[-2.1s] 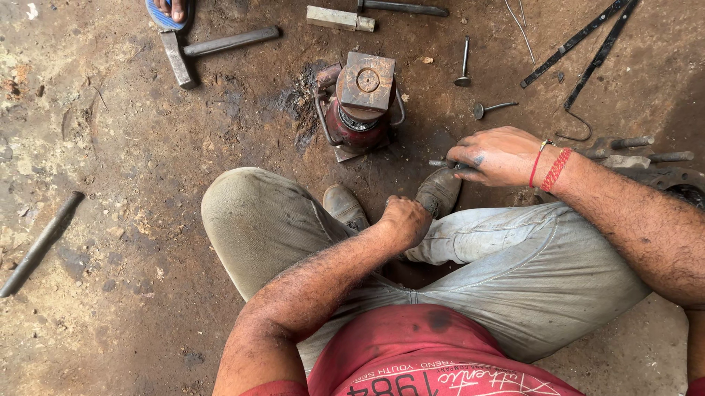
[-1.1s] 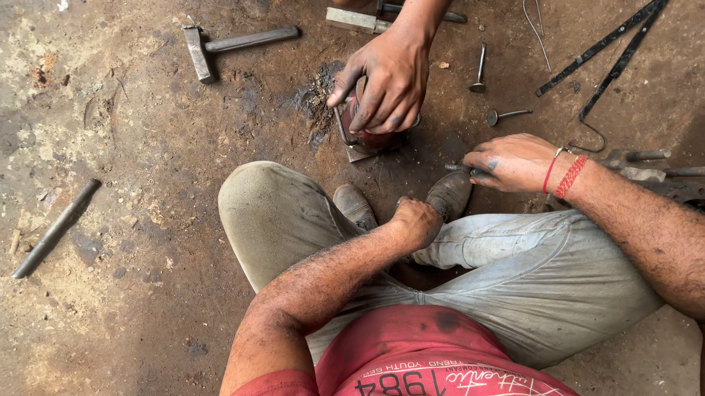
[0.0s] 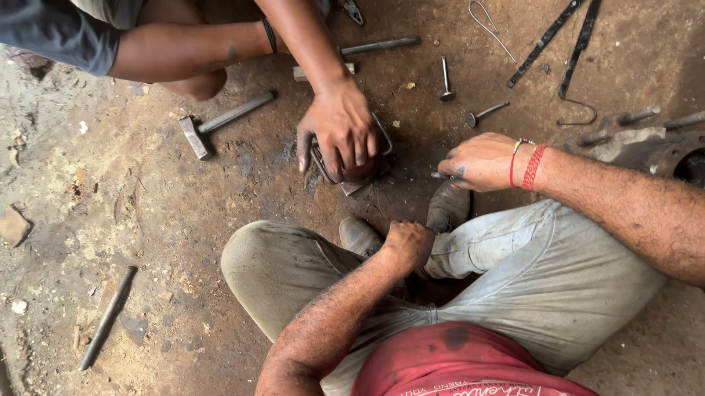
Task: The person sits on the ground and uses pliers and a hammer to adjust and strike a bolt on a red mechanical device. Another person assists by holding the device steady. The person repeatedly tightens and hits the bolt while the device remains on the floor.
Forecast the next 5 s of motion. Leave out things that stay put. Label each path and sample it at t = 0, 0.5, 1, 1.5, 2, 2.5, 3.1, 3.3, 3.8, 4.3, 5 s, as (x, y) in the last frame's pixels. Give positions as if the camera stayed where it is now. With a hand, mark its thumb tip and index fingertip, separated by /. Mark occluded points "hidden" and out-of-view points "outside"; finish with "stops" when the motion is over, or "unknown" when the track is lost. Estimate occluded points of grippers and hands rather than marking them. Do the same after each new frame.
left hand: (420, 248)/(418, 241) (418, 249)/(414, 244) (418, 249)/(414, 239) (412, 237)/(403, 219) (419, 241)/(411, 235) stops

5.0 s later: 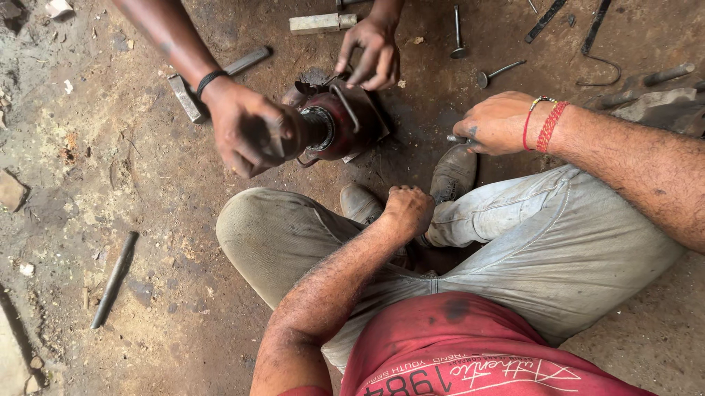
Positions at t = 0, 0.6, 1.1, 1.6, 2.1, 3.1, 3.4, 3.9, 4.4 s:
left hand: (419, 213)/(416, 210) (419, 216)/(415, 208) (416, 220)/(414, 210) (423, 211)/(419, 202) (427, 208)/(422, 200) (392, 151)/(381, 140) (388, 144)/(373, 132) (413, 181)/(412, 173) (413, 183)/(408, 170)
right hand: (475, 152)/(471, 140) (473, 153)/(465, 143) (474, 153)/(469, 143) (474, 151)/(469, 139) (474, 146)/(472, 134) (472, 144)/(468, 135) (474, 144)/(472, 134) (475, 138)/(468, 125) (472, 136)/(470, 125)

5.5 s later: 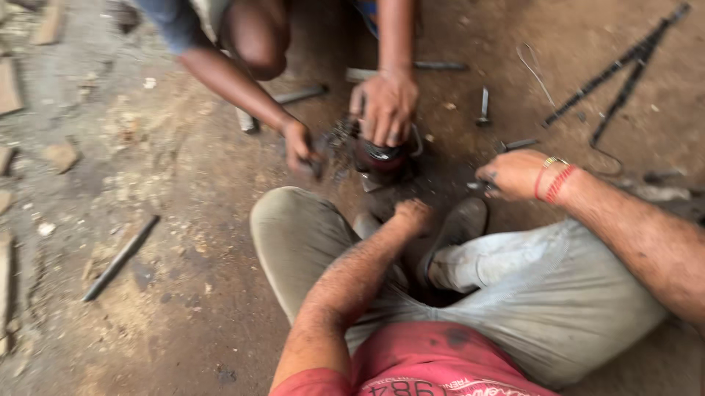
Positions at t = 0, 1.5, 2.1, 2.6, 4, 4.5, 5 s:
steel bolt: (478, 185) (478, 192) (479, 192) (480, 192) (477, 191) (475, 187) (443, 159)
left hand: (431, 227)/(429, 218) (411, 214)/(401, 200) (415, 218)/(407, 213) (421, 225)/(422, 219) (417, 228)/(418, 226) (420, 228)/(421, 224) (443, 166)/(455, 167)
right hand: (488, 197)/(487, 185) (488, 203)/(486, 192) (491, 203)/(488, 191) (493, 202)/(492, 191) (485, 203)/(483, 193) (483, 197)/(485, 188) (465, 193)/(465, 177)

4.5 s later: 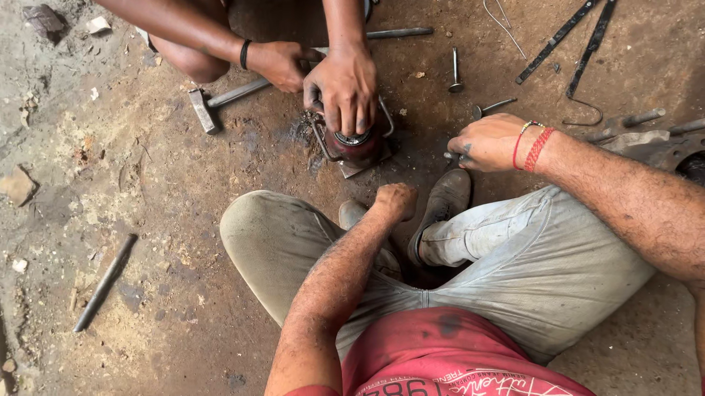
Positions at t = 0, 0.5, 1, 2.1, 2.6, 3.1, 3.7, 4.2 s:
steel bolt: (454, 156) (416, 132) (423, 135) (488, 93) (597, 6) (577, 50) (554, 74) (535, 94)
left hand: (405, 205)/(406, 201) (418, 139)/(432, 138) (430, 139)/(434, 145) (426, 165)/(435, 168) (448, 224)/(437, 212) (441, 231)/(429, 219) (437, 226)/(425, 212) (455, 192)/(446, 183)
right hand: (463, 166)/(464, 156) (444, 166)/(441, 149) (453, 165)/(457, 149) (511, 80)/(511, 81) (631, 28)/(646, 9) (585, 84)/(585, 78) (572, 117)/(573, 116) (532, 100)/(536, 99)

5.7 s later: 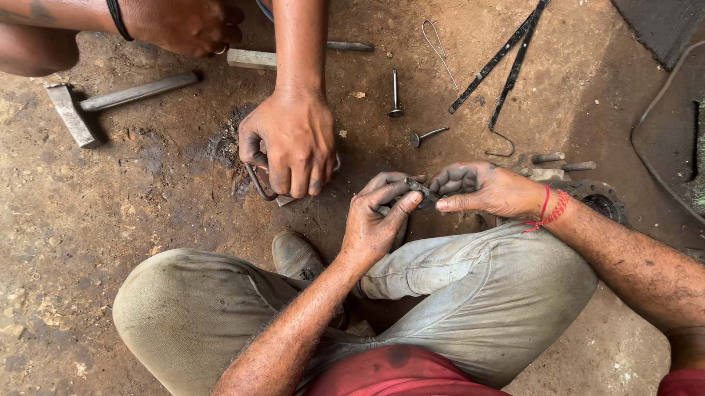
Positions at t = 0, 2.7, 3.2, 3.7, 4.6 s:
steel bolt: (420, 190) (383, 128) (383, 128) (383, 128) (381, 147)
left hand: (419, 198)/(421, 187) (369, 245)/(356, 231) (366, 260)/(355, 244) (370, 276)/(362, 260) (369, 260)/(358, 239)

